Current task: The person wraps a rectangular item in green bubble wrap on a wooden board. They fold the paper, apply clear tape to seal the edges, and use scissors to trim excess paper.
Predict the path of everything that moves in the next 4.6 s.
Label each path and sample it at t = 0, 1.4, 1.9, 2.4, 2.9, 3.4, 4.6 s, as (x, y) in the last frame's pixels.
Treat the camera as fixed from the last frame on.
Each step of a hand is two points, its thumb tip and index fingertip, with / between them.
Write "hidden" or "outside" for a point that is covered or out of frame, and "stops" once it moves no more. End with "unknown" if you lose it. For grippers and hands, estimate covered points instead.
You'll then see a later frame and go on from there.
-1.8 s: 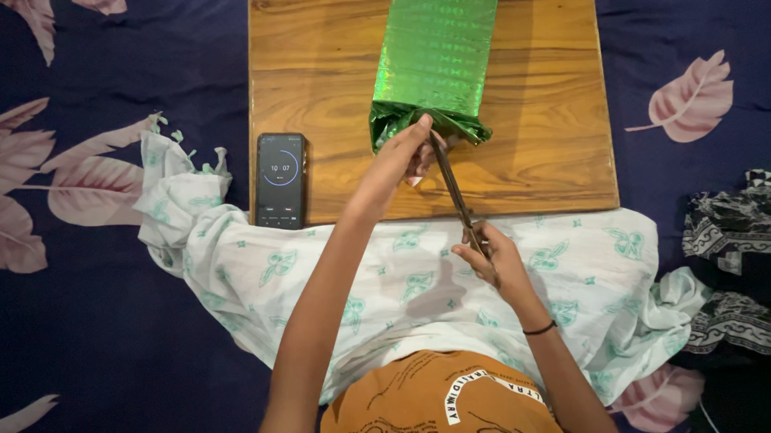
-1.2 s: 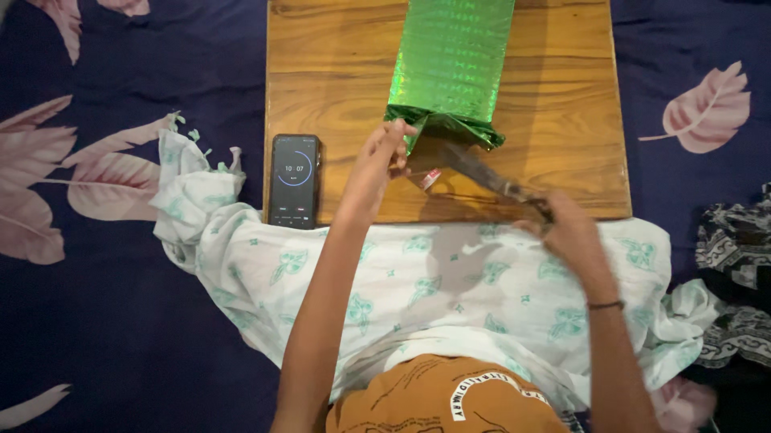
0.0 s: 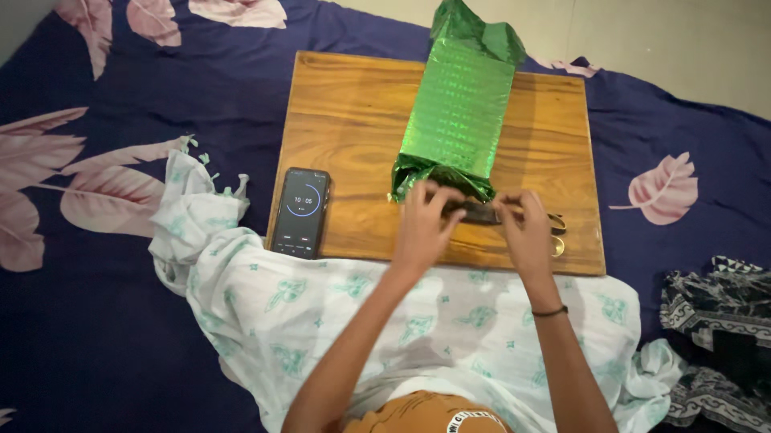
left hand: (461, 214)/(455, 201) (464, 182)/(478, 169) (468, 187)/(485, 150) (467, 185)/(480, 160) (472, 183)/(484, 147) (471, 177)/(482, 135) (460, 171)/(457, 139)
right hand: (498, 205)/(503, 203) (490, 192)/(493, 184) (494, 189)/(493, 184) (490, 183)/(502, 174) (496, 177)/(503, 140) (496, 163)/(500, 148) (480, 160)/(483, 152)

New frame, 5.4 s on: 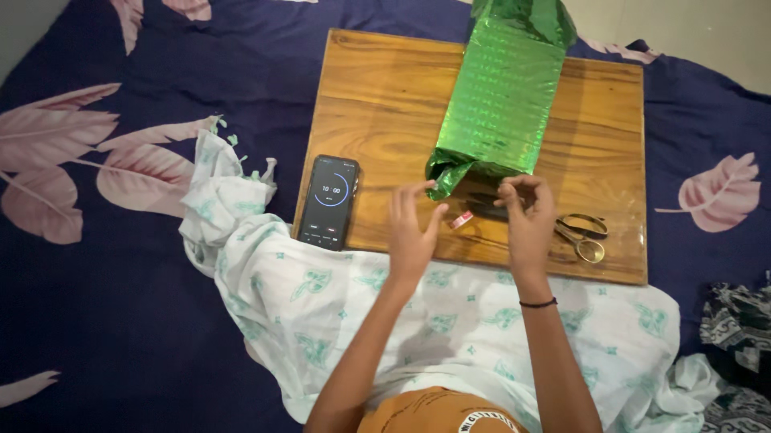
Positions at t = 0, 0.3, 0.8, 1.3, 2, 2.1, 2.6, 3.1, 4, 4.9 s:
left hand: (444, 207)/(430, 185) (443, 201)/(452, 177) (432, 154)/(429, 151) (426, 159)/(435, 142) (466, 169)/(474, 157) (463, 170)/(475, 156) (464, 168)/(472, 157) (462, 168)/(472, 158) (470, 171)/(469, 154) (457, 167)/(462, 161)
right hand: (505, 185)/(510, 182) (487, 184)/(495, 162) (468, 168)/(482, 141) (469, 163)/(492, 135) (492, 172)/(497, 165) (490, 170)/(496, 165) (489, 172)/(491, 166) (485, 168)/(489, 165) (482, 165)/(489, 160) (482, 160)/(486, 160)

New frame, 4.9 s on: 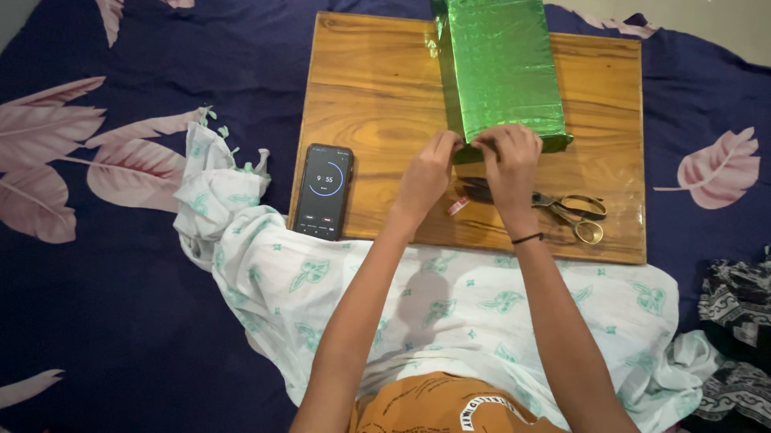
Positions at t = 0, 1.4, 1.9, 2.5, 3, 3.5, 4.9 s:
green foil-wrapped box: (501, 67) (502, 65) (503, 65) (504, 66) (507, 66) (505, 73) (520, 66)
left hand: (453, 150)/(457, 143) (442, 130)/(436, 121) (438, 132)/(432, 126) (437, 130)/(430, 125) (431, 120)/(424, 114) (427, 112)/(419, 109) (480, 145)/(505, 121)
right hand: (479, 142)/(483, 142) (456, 127)/(460, 118) (456, 130)/(460, 122) (454, 126)/(459, 121) (446, 116)/(454, 112) (444, 101)/(459, 76) (520, 158)/(531, 143)

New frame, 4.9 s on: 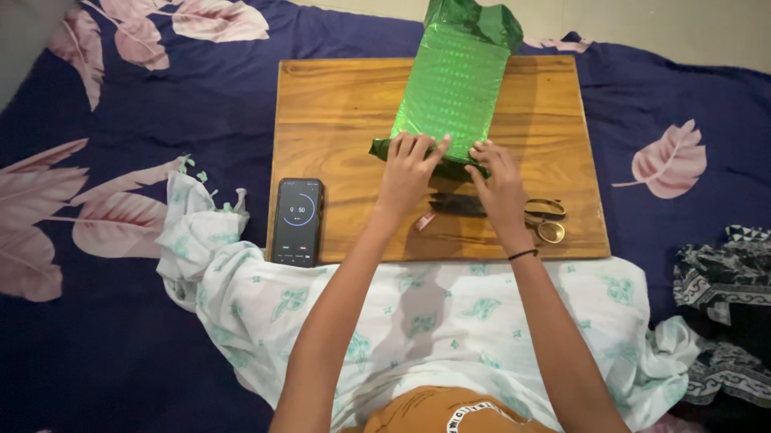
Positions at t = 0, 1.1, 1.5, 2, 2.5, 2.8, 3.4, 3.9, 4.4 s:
green foil-wrapped box: (452, 87) (453, 99) (450, 99) (450, 99) (451, 98) (449, 98) (443, 101) (451, 96) (449, 88)
left hand: (429, 161)/(447, 137) (397, 148)/(417, 135) (396, 147)/(416, 136) (397, 149)/(416, 136) (398, 150)/(416, 137) (397, 149)/(414, 136) (347, 132)/(334, 117) (356, 138)/(355, 133) (362, 155)/(367, 148)
right hand: (468, 168)/(474, 154) (444, 189)/(453, 181) (454, 191)/(461, 184) (451, 193)/(458, 182) (454, 190)/(457, 180) (463, 185)/(464, 177) (447, 187)/(451, 181) (467, 176)/(468, 171) (505, 174)/(512, 160)

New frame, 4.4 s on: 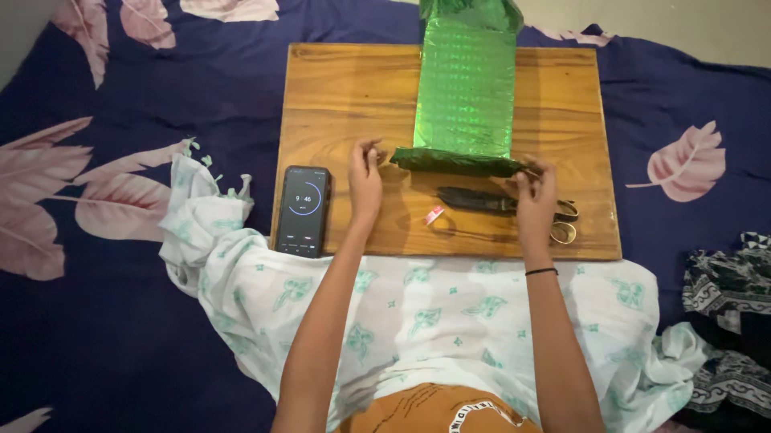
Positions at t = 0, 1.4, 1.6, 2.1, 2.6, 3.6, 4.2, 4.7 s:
green foil-wrapped box: (466, 84) (461, 90) (462, 92) (459, 94) (461, 95) stops
left hand: (373, 150)/(378, 143) (393, 169)/(385, 159) (404, 178)/(400, 171) (456, 203)/(457, 181) (414, 175)/(405, 167) (407, 176)/(397, 171) (404, 177)/(403, 171) (399, 174)/(410, 160)
right hand: (518, 175)/(526, 161) (504, 175)/(511, 164) (505, 176)/(511, 167) (497, 184)/(518, 170) (421, 167)/(427, 162) (416, 168)/(424, 163) (419, 184)/(416, 177) (422, 190)/(423, 181)

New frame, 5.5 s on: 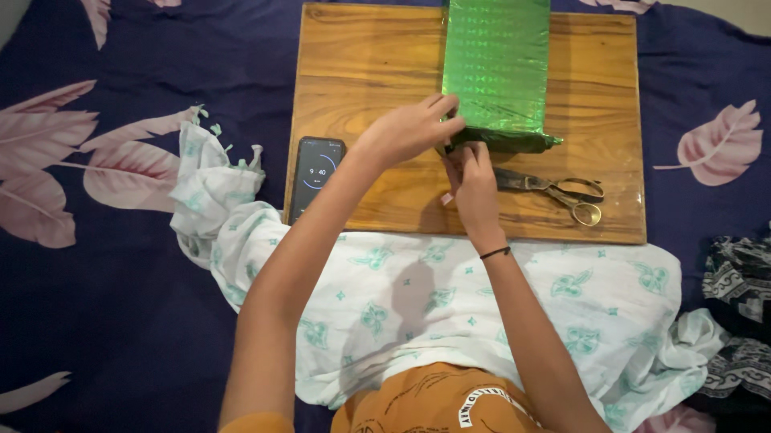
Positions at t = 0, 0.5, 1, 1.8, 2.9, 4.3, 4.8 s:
left hand: (436, 134)/(450, 123) (452, 138)/(455, 132) (463, 129)/(479, 122) (452, 135)/(465, 126) (457, 135)/(471, 120) (446, 199)/(445, 185) (453, 210)/(456, 182)
right hand: (446, 161)/(452, 153) (454, 156)/(458, 139) (445, 157)/(456, 144) (464, 154)/(468, 145) (466, 158)/(502, 115) (461, 207)/(462, 185) (471, 201)/(461, 201)

